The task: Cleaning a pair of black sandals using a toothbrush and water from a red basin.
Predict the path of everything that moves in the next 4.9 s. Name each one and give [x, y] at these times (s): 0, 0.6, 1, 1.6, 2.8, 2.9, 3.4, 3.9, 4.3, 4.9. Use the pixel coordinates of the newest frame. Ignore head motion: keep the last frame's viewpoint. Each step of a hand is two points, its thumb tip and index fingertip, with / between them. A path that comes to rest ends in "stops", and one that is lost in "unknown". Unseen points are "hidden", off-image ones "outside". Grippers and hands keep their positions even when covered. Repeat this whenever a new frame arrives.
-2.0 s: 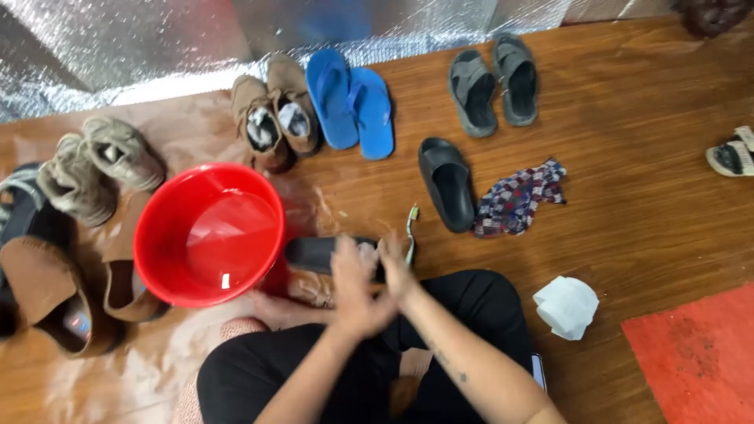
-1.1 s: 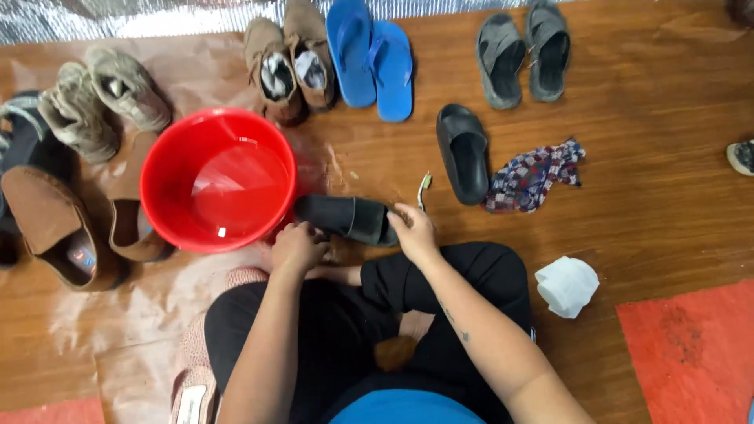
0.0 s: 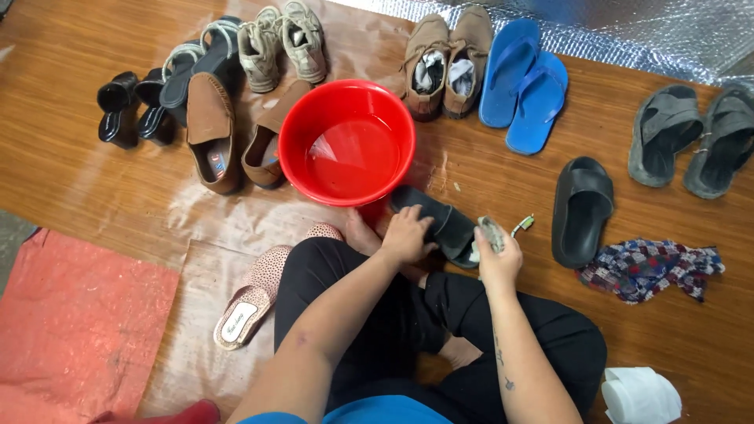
black slide sandal: [438, 224] [426, 214] [426, 219] [430, 218] [429, 215] [429, 214] [431, 213] [439, 212] [448, 212] [436, 213]
small gray cleaning rag: [489, 237] [489, 223] [458, 218] [477, 218] [455, 221] [475, 218] [463, 220] [434, 255] [509, 203] [454, 178]
left hand: [433, 247]/[430, 219] [443, 235]/[436, 231] [436, 243]/[434, 240] [438, 242]/[436, 240] [436, 242]/[436, 239] [436, 241]/[435, 240] [440, 237]/[441, 235] [453, 221]/[439, 238] [434, 192]/[430, 203] [422, 184]/[422, 195]
right hand: [474, 231]/[493, 224] [484, 224]/[498, 221] [459, 228]/[461, 215] [476, 224]/[481, 219] [456, 226]/[457, 220] [474, 221]/[479, 217] [462, 229]/[462, 220] [435, 261]/[433, 253] [504, 208]/[517, 200] [451, 189]/[454, 179]

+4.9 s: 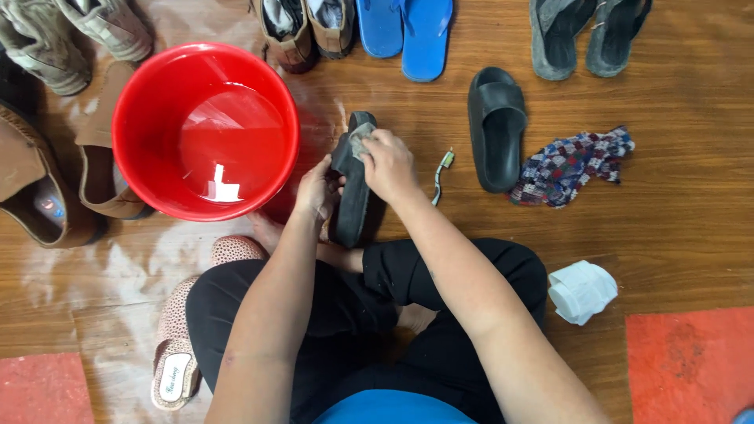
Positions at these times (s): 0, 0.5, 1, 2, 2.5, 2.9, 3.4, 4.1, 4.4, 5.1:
black slide sandal: [353, 183] [365, 173] [384, 197] [377, 194] [371, 195] [352, 203] [370, 186] [350, 201] [344, 198] [360, 199]
small gray cleaning rag: [360, 141] [349, 216] [423, 191] [410, 178] [383, 197] [379, 206] [466, 167] [387, 185] [354, 195] [420, 185]
left hand: [329, 153]/[333, 166] [337, 164]/[339, 172] [360, 241]/[344, 199] [361, 229]/[354, 209] [363, 231]/[354, 208] [379, 211]/[376, 197] [388, 209]/[390, 197] [388, 219]/[388, 214] [387, 219]/[385, 217] [394, 222]/[386, 223]
right hand: [362, 153]/[361, 141] [356, 226]/[352, 227] [424, 193]/[438, 180] [407, 184]/[412, 175] [383, 201]/[386, 195] [377, 216]/[376, 210] [466, 163]/[489, 156] [387, 193]/[387, 189] [355, 205]/[354, 203] [419, 188]/[423, 184]

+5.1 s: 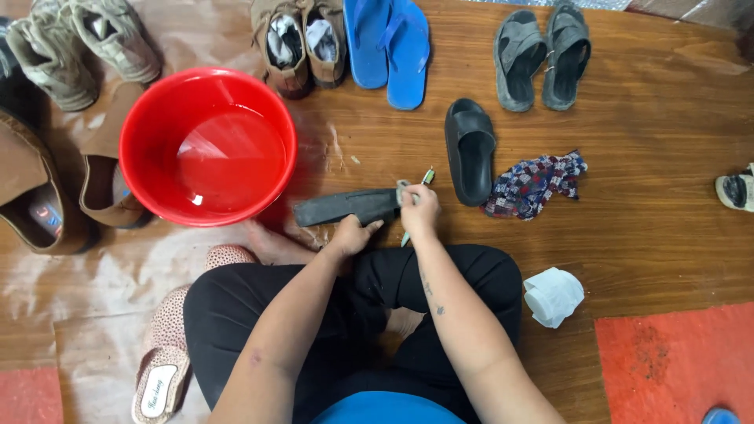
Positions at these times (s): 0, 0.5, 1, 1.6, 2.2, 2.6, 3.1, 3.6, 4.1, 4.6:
black slide sandal: [350, 206] [353, 204] [362, 198] [366, 205] [363, 217] [314, 225] stops
small gray cleaning rag: [404, 192] [402, 193] [414, 193] [397, 200] [409, 200] [377, 166] [257, 168] [261, 177] [252, 177] [253, 175]
left hand: [382, 224]/[374, 227] [383, 220]/[365, 226] [379, 217]/[367, 222] [384, 221]/[373, 234] [381, 241]/[363, 243] [379, 260]/[377, 261] [381, 276]/[385, 268] [388, 284]/[391, 272] [383, 286]/[388, 276] [381, 289]/[384, 281]
right hand: [404, 195]/[407, 191] [403, 198]/[403, 190] [406, 198]/[414, 198] [390, 210]/[400, 198] [409, 204]/[405, 204] [365, 171]/[384, 153] [264, 169]/[257, 157] [260, 175]/[260, 167] [268, 184]/[265, 186] [256, 171]/[248, 169]

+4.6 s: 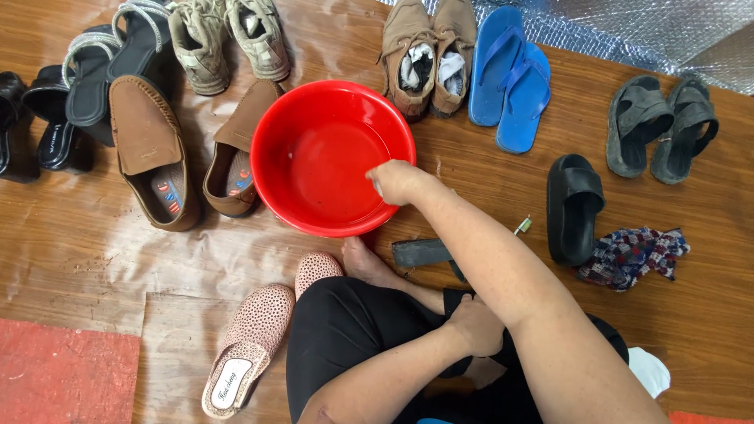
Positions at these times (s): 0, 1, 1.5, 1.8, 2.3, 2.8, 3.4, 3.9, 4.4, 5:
black slide sandal: [428, 253] [428, 253] [428, 253] [428, 253] [428, 253] [428, 253] [450, 243] [437, 244] [443, 245] [453, 240]
small gray cleaning rag: [377, 186] hidden hidden hidden hidden [449, 162] [502, 239] [457, 241] [495, 233] [505, 228]
left hand: [490, 332]/[490, 323] [489, 333]/[486, 328] [490, 334]/[485, 327] [492, 332]/[488, 326] [490, 330]/[487, 326] [504, 321]/[508, 301] [472, 264]/[452, 259] [469, 261]/[454, 268] [465, 257]/[451, 270] [466, 255]/[454, 267]
right hand: [383, 183]/[371, 178] [370, 161]/[363, 161] [362, 131]/[364, 149] [376, 106]/[376, 142] [363, 130]/[365, 150] [438, 173]/[445, 154] [490, 240]/[503, 229] [455, 234]/[458, 230] [492, 237]/[497, 228] [501, 226]/[505, 223]

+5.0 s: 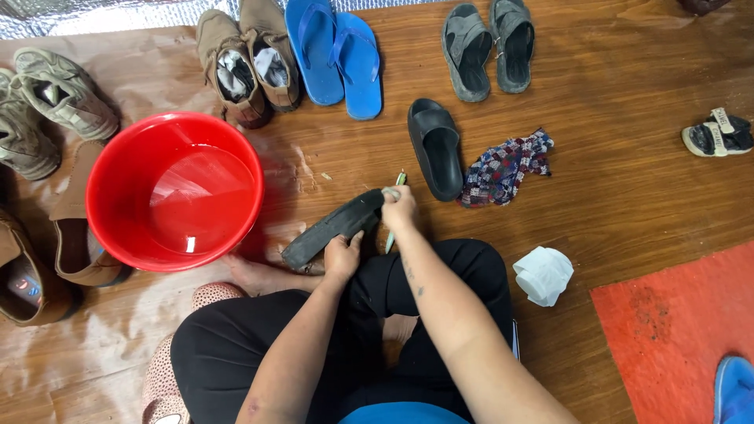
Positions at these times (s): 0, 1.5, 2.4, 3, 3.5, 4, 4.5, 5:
black slide sandal: [337, 225] [331, 225] [342, 216] [327, 224] [325, 216] [327, 219] [330, 222] [366, 202]
small gray cleaning rag: [391, 194] [375, 189] [413, 176] [425, 179] [395, 197] [331, 232] [347, 212] [390, 179]
left hand: [358, 234]/[355, 249] [360, 230]/[356, 246] [374, 234]/[363, 222] [375, 199]/[365, 183] [318, 238]/[298, 212] [330, 241]/[312, 236] [344, 242]/[318, 219] [378, 219]/[360, 198]
right hand: [386, 194]/[390, 190] [371, 189]/[378, 184] [407, 172]/[413, 169] [420, 174]/[426, 171] [387, 196]/[394, 188] [324, 236]/[323, 223] [334, 210]/[340, 203] [376, 175]/[386, 174]

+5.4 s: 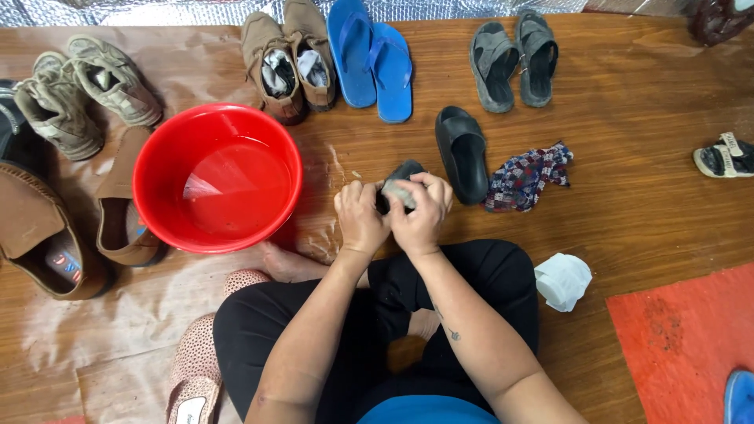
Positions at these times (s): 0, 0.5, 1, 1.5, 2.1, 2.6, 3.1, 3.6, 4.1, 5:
black slide sandal: [395, 188] [368, 203] [344, 213] [329, 205] [352, 204] [350, 214] [353, 218] [353, 215] [356, 218] [345, 220]
small gray cleaning rag: [398, 194] [391, 176] [427, 194] [429, 190] [423, 194] [354, 220] [376, 204] [348, 216] [385, 202] [359, 204]
left hand: [393, 204]/[382, 190] [367, 226]/[347, 208] [327, 231]/[310, 207] [302, 216]/[292, 199] [319, 229]/[315, 200] [337, 242]/[326, 220] [339, 244]/[331, 221] [337, 243]/[329, 225] stops
right hand: [389, 194]/[395, 185] [390, 168]/[391, 171] [431, 194]/[434, 191] [424, 188]/[424, 185] [421, 190]/[423, 189] [341, 222]/[347, 210] [366, 205]/[370, 197] [337, 220]/[341, 209] [377, 203]/[381, 196] [347, 206]/[349, 195]

